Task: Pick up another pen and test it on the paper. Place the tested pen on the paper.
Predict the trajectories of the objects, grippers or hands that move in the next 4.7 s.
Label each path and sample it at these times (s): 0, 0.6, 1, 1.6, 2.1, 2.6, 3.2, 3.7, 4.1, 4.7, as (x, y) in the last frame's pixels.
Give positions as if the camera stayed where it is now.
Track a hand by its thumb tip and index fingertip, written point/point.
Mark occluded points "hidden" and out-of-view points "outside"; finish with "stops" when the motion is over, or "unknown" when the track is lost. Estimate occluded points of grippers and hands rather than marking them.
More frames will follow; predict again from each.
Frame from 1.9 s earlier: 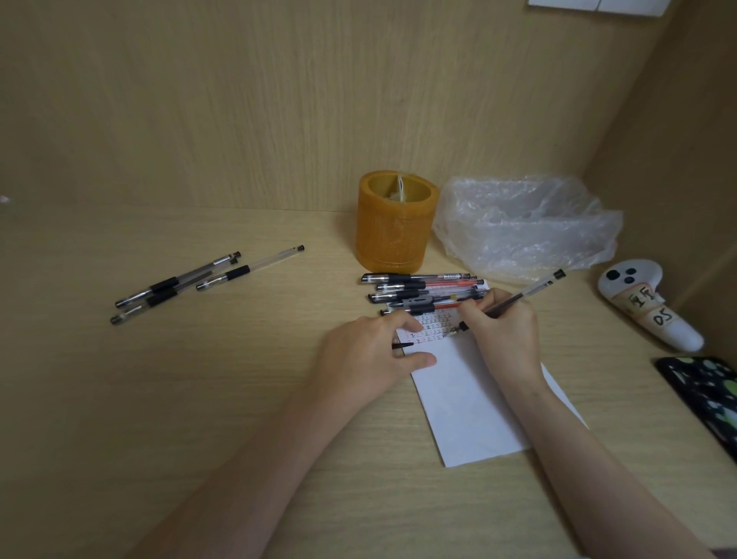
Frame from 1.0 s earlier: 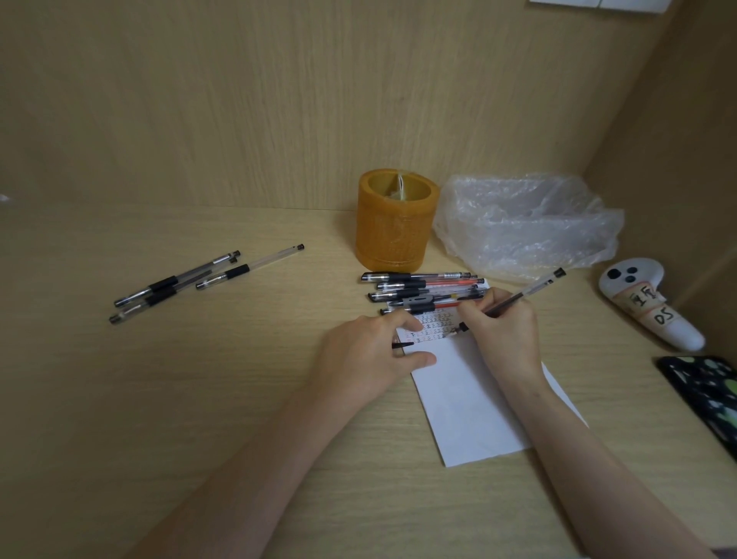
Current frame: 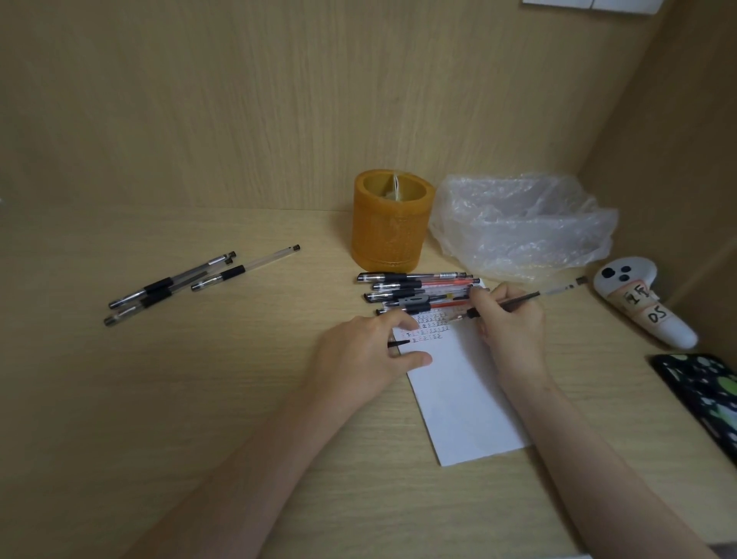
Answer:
black gel pen: (516, 301) (496, 300) (470, 301) (450, 295) (420, 288) (417, 289) (417, 289) (417, 289) hidden hidden
clear gel pen with black grip: (245, 267) (245, 267) (245, 267) (245, 267) (245, 267) (245, 267) (279, 299) (287, 297) (408, 296) (441, 310)
black gel pen: (174, 279) (174, 279) (174, 279) (174, 279) (174, 279) (172, 280) (258, 305) (244, 308) stops
black gel pen: (170, 293) (170, 293) (170, 293) (170, 293) (170, 293) (168, 292) (200, 322) (228, 348) stops
left hand: (438, 352)/(422, 318) (421, 331)/(424, 276) (425, 327)/(425, 309) (417, 320)/(416, 304) (389, 295)/(381, 278) (239, 273)/(196, 251) (284, 302)/(261, 271) (286, 296)/(267, 283) (384, 298)/(383, 289) (425, 318)/(426, 323)
right hand: (471, 288)/(486, 310) (465, 271)/(457, 303) (438, 287)/(443, 298) (439, 290)/(432, 315) (474, 267)/(446, 294) (468, 275)/(444, 302) (460, 284)/(437, 308) (455, 285)/(434, 312) (438, 291)/(424, 287) (438, 296)/(441, 316)

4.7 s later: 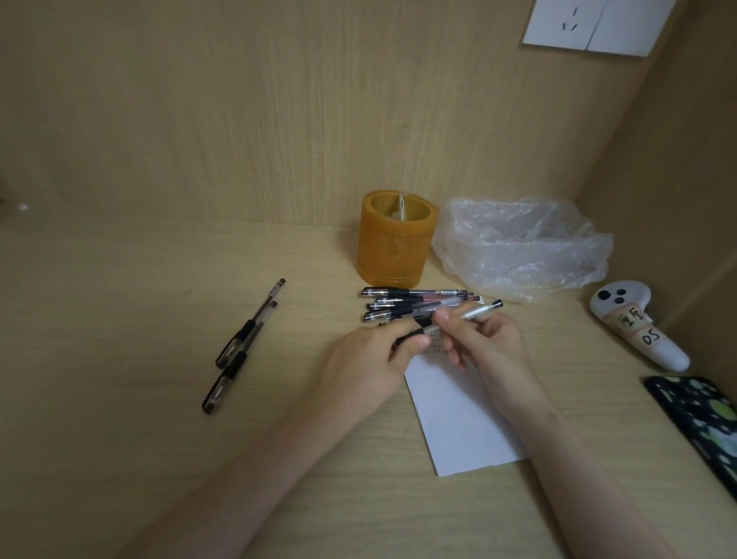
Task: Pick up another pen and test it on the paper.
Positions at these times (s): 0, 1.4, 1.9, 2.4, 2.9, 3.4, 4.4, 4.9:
clear gel pen with black grip: (441, 325) (494, 308) (507, 320) stops
left hand: (426, 332)/(427, 338) (431, 357)/(415, 341) (434, 373)/(423, 349) stops
right hand: (439, 312)/(441, 330) (484, 291)/(494, 307) (453, 302)/(468, 322) (455, 311)/(460, 341) (456, 314)/(458, 341) (459, 317)/(462, 342) (460, 320)/(461, 341) (458, 323)/(459, 342)

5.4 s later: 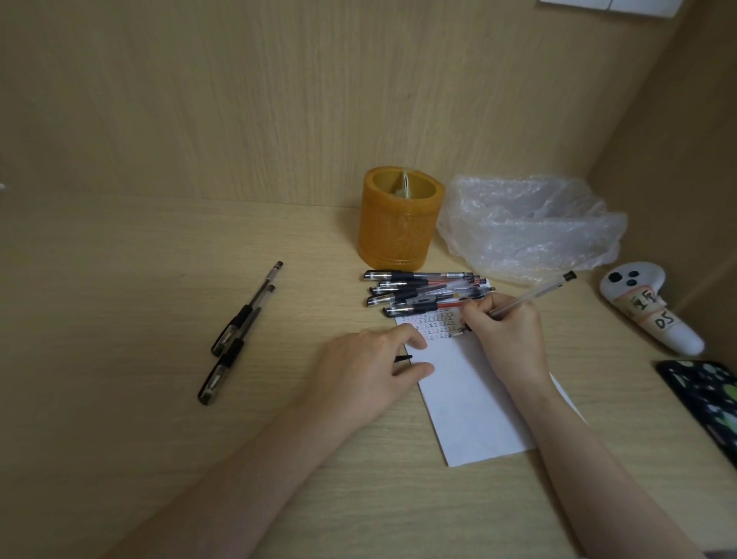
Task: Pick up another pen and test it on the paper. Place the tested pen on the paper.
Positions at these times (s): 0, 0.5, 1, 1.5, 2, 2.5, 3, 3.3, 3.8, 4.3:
clear gel pen with black grip: (515, 304) (517, 304) (527, 295) (492, 309) (459, 308) (458, 311) (436, 294) (431, 276) (423, 282) (423, 282)
left hand: (439, 359)/(429, 335) (440, 358)/(430, 334) (411, 338)/(423, 288) (431, 350)/(422, 277) (417, 329)/(412, 320) (417, 334)/(415, 323) (405, 309)/(398, 296) (346, 290)/(347, 261) (260, 301)/(269, 258) (280, 295)/(287, 273)
right hand: (466, 305)/(468, 327) (469, 306)/(471, 329) (495, 267)/(467, 278) (456, 295)/(481, 318) (445, 302)/(424, 306) (437, 313)/(424, 314) (492, 272)/(480, 271) (481, 272)/(467, 260) (460, 289)/(449, 267) (459, 296)/(439, 281)

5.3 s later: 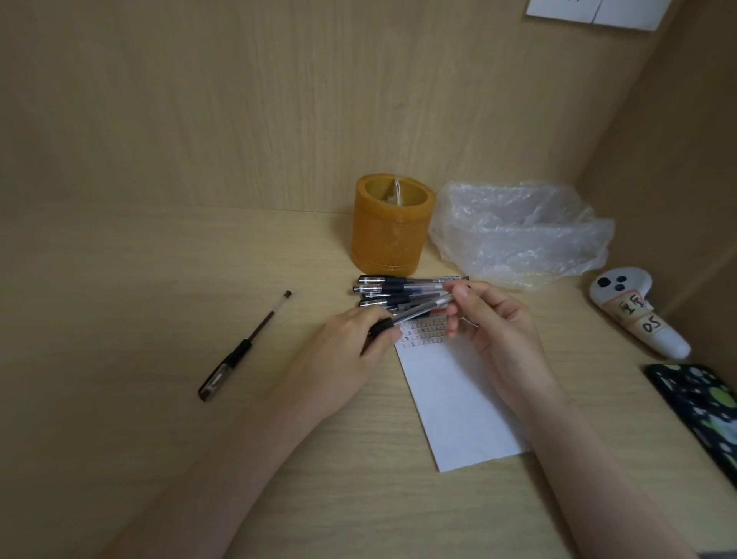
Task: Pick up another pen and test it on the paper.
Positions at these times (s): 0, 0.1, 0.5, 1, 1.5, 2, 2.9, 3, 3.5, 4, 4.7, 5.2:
black gel pen: (412, 312) (411, 313) (416, 310) (480, 299) (512, 306) stops
left hand: (399, 322)/(401, 321) (398, 324)/(400, 326) (406, 320)/(409, 317) (429, 348)/(410, 334) (429, 377)/(421, 343) (430, 374)/(422, 342) stops
right hand: (460, 290)/(441, 287) (460, 290)/(441, 286) (466, 288)/(448, 285) (461, 287)/(456, 282) (460, 282)/(477, 321) (461, 300)/(473, 324) (461, 306)/(465, 323) (462, 306)/(467, 324) (460, 308)/(464, 326) stops

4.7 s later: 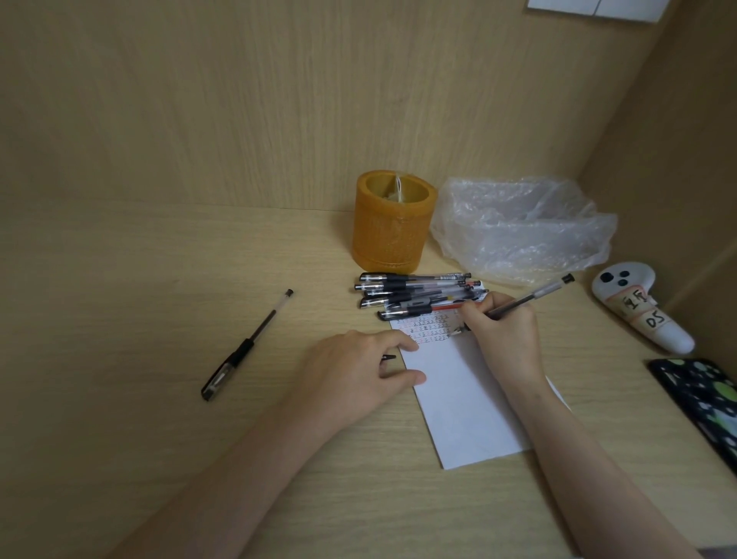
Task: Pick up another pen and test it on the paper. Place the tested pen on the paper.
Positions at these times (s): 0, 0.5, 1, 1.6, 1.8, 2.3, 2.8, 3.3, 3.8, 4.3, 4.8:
black gel pen: (512, 304) (512, 304) (511, 304) (513, 304) (513, 304) (516, 304) (489, 297) (462, 312) (449, 307) (435, 299) (428, 291)
left hand: (433, 370)/(424, 339) (432, 368)/(423, 338) (433, 370)/(424, 338) (431, 369)/(423, 341) (432, 370)/(425, 340) (396, 325)/(416, 296) (418, 351)/(408, 262) (412, 340)/(412, 325) (412, 327)/(405, 337) (405, 313)/(397, 319) (287, 308)/(291, 273)
right hand: (464, 305)/(472, 321) (462, 308)/(468, 323) (462, 307)/(469, 322) (465, 307)/(474, 321) (465, 307)/(476, 321) (466, 277)/(466, 293) (453, 283)/(468, 317) (423, 320)/(438, 318) (441, 298)/(447, 313) (485, 269)/(462, 274) (476, 274)/(456, 281)

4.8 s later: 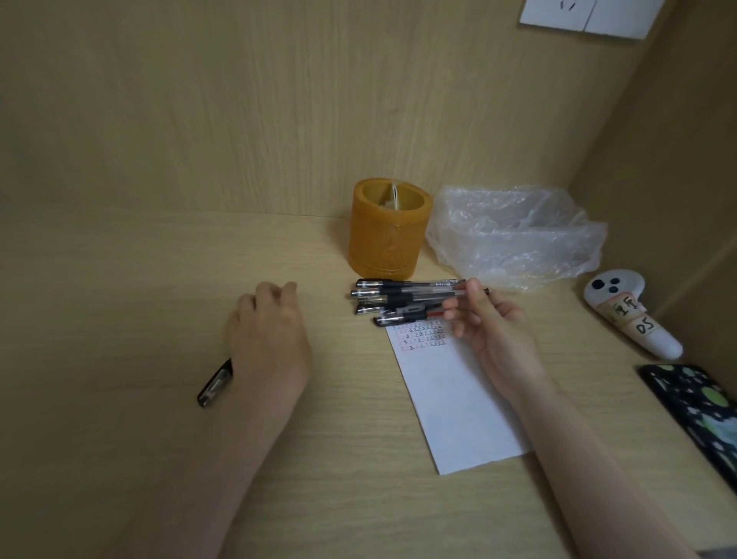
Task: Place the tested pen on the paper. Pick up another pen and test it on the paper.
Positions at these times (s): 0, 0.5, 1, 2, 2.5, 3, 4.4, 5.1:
black gel pen: (242, 352) (263, 350) (392, 330) (419, 321) (450, 335) (511, 308) stops
left hand: (283, 314)/(287, 279) (281, 317)/(293, 273) (405, 330)/(410, 289) (409, 329)/(406, 336) (440, 354)/(418, 342) (436, 377)/(419, 346) stops
right hand: (470, 281)/(451, 287) (446, 300)/(435, 283) (450, 302)/(423, 301) (452, 299)/(453, 300) (446, 297)/(422, 323) (453, 290)/(473, 317) (466, 307)/(479, 328) (467, 309)/(480, 329)

